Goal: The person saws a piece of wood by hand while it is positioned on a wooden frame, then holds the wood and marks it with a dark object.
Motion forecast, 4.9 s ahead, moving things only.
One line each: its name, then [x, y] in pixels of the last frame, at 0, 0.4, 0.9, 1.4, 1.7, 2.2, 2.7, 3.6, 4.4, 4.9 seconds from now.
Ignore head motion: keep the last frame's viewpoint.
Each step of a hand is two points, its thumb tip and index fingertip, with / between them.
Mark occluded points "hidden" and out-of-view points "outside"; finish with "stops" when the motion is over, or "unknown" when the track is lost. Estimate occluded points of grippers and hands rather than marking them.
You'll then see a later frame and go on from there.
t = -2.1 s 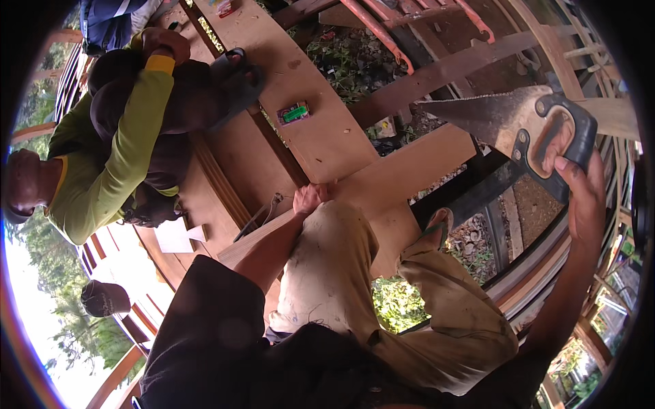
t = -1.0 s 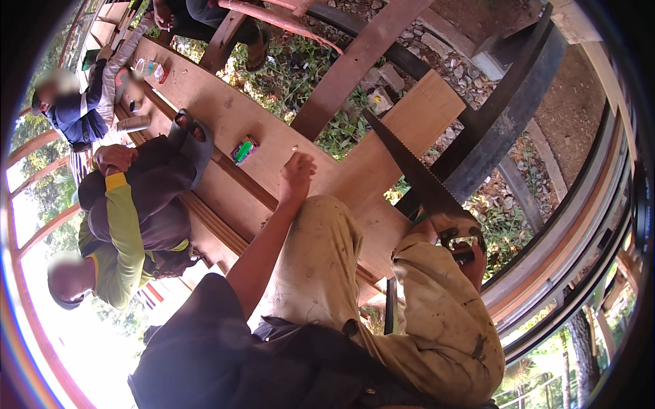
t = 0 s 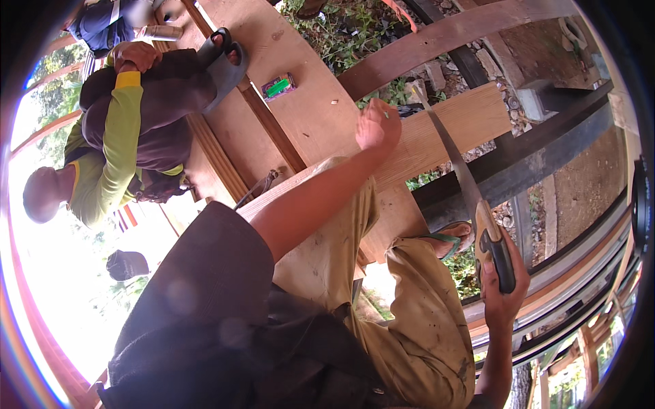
hand saw with black and tan handle: [471, 194] [451, 212] [448, 203] [449, 203] [447, 194] [448, 193] [445, 186] [444, 186] [440, 176] [437, 171]
left hand: [394, 109]/[385, 105] [389, 128]/[376, 135] [393, 131]/[380, 134] [395, 127]/[378, 137] [395, 127]/[379, 138] [397, 128]/[380, 137] [397, 129]/[381, 138] stops
right hand: [488, 266]/[498, 231] [472, 289]/[487, 254] [476, 287]/[487, 254] [479, 284]/[489, 252] [477, 271]/[486, 242] [482, 269]/[491, 240] [476, 257]/[488, 225] [471, 258]/[484, 226] [465, 233]/[476, 208] [463, 224]/[472, 199]

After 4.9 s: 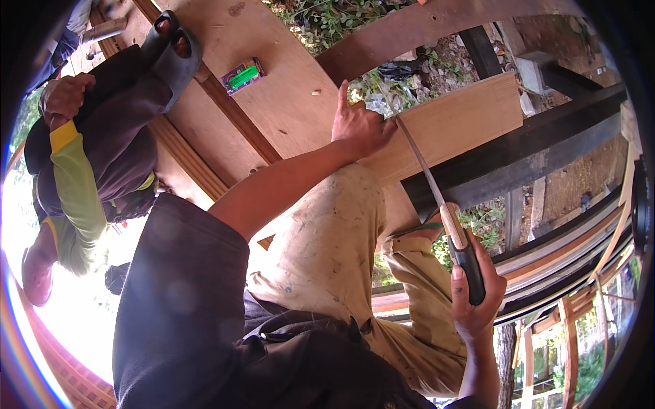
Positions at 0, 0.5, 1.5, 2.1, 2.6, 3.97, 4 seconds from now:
hand saw with black and tan handle: [438, 198] [436, 187] [421, 157] [412, 146] [408, 139] [404, 116] [398, 111]
right hand: [457, 268]/[471, 233] [457, 250]/[469, 213] [444, 213]/[453, 183] [438, 199]/[446, 175] [427, 181]/[439, 164] [409, 132]/[418, 131] [409, 129]/[417, 130]

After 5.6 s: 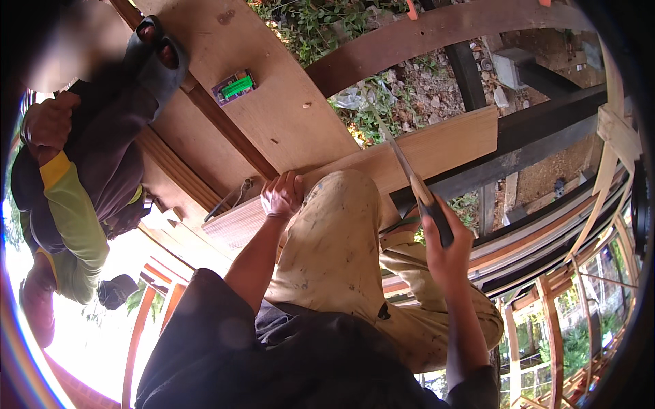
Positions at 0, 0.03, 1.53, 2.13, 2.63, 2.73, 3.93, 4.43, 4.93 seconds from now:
hand saw with black and tan handle: [409, 172] [416, 184] [413, 181] [428, 225] [430, 226] [425, 216] [407, 155] [407, 156] [411, 161]
right hand: [429, 219]/[436, 199] [435, 236]/[442, 214] [434, 230]/[439, 209] [444, 283]/[452, 258] [444, 277]/[454, 251] [438, 271]/[447, 246] [420, 197]/[428, 179] [425, 208]/[433, 189] [428, 204]/[433, 184]

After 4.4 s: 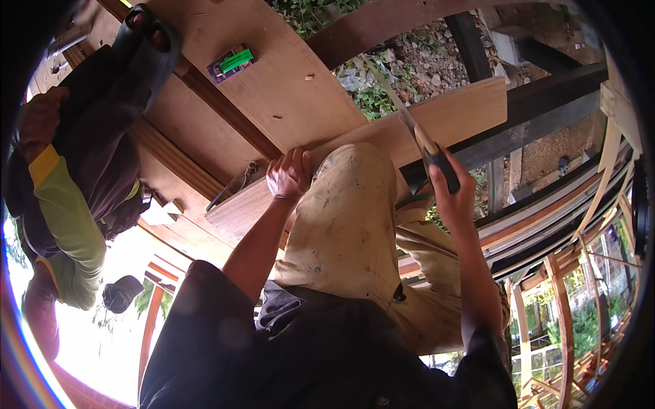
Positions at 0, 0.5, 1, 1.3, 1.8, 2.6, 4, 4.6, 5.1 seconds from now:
hand saw with black and tan handle: [412, 125] [418, 129] [417, 135] [416, 134] [444, 197] [411, 117] [423, 143] [413, 122] [412, 122]
left hand: [306, 158]/[301, 161] [304, 143]/[298, 148] [301, 148]/[295, 150] [298, 150]/[293, 153] [299, 150]/[293, 155] [307, 155]/[302, 158] [307, 150]/[303, 156] stops
right hand: [437, 178]/[442, 158] [439, 174]/[443, 153] [439, 174]/[441, 156] [439, 176]/[440, 156] [467, 265]/[476, 235] [432, 156]/[436, 141] [446, 188]/[449, 172] [432, 157]/[435, 142] [431, 159]/[434, 142]

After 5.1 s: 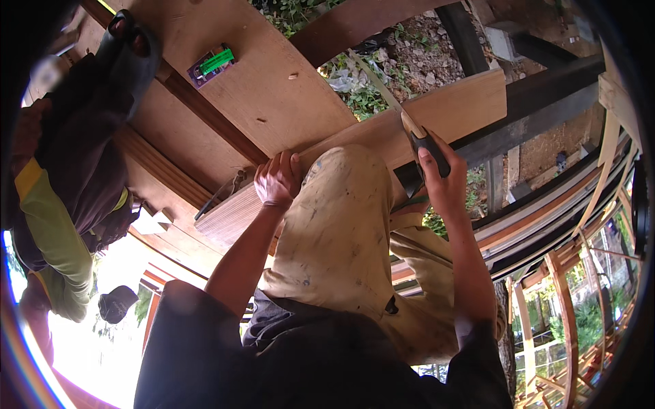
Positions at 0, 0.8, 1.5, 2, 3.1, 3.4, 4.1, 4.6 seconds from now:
hand saw with black and tan handle: [403, 119] [442, 206] [405, 126] [405, 122] [413, 145] [419, 150] [418, 163] [420, 167]
right hand: [424, 157]/[428, 140] [465, 271]/[472, 239] [430, 159]/[432, 137] [431, 162]/[435, 142] [439, 192]/[444, 173] [447, 193]/[448, 176] [443, 206]/[445, 184] [443, 213]/[445, 193]

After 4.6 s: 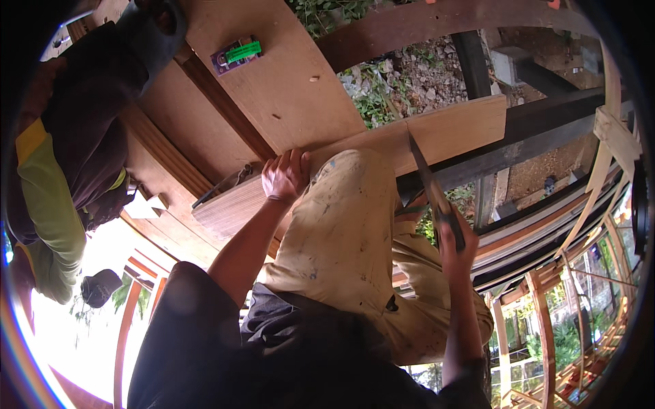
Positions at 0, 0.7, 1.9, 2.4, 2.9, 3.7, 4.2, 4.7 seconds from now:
hand saw with black and tan handle: [428, 180] [442, 222] [421, 151] [415, 146] [447, 227] [446, 227] [443, 226] [423, 152]
right hand: [444, 224]/[447, 207] [456, 269]/[463, 244] [432, 190]/[439, 172] [433, 177]/[436, 159] [468, 294]/[478, 267] [462, 286]/[470, 261] [461, 282]/[468, 256] [436, 188]/[441, 170]

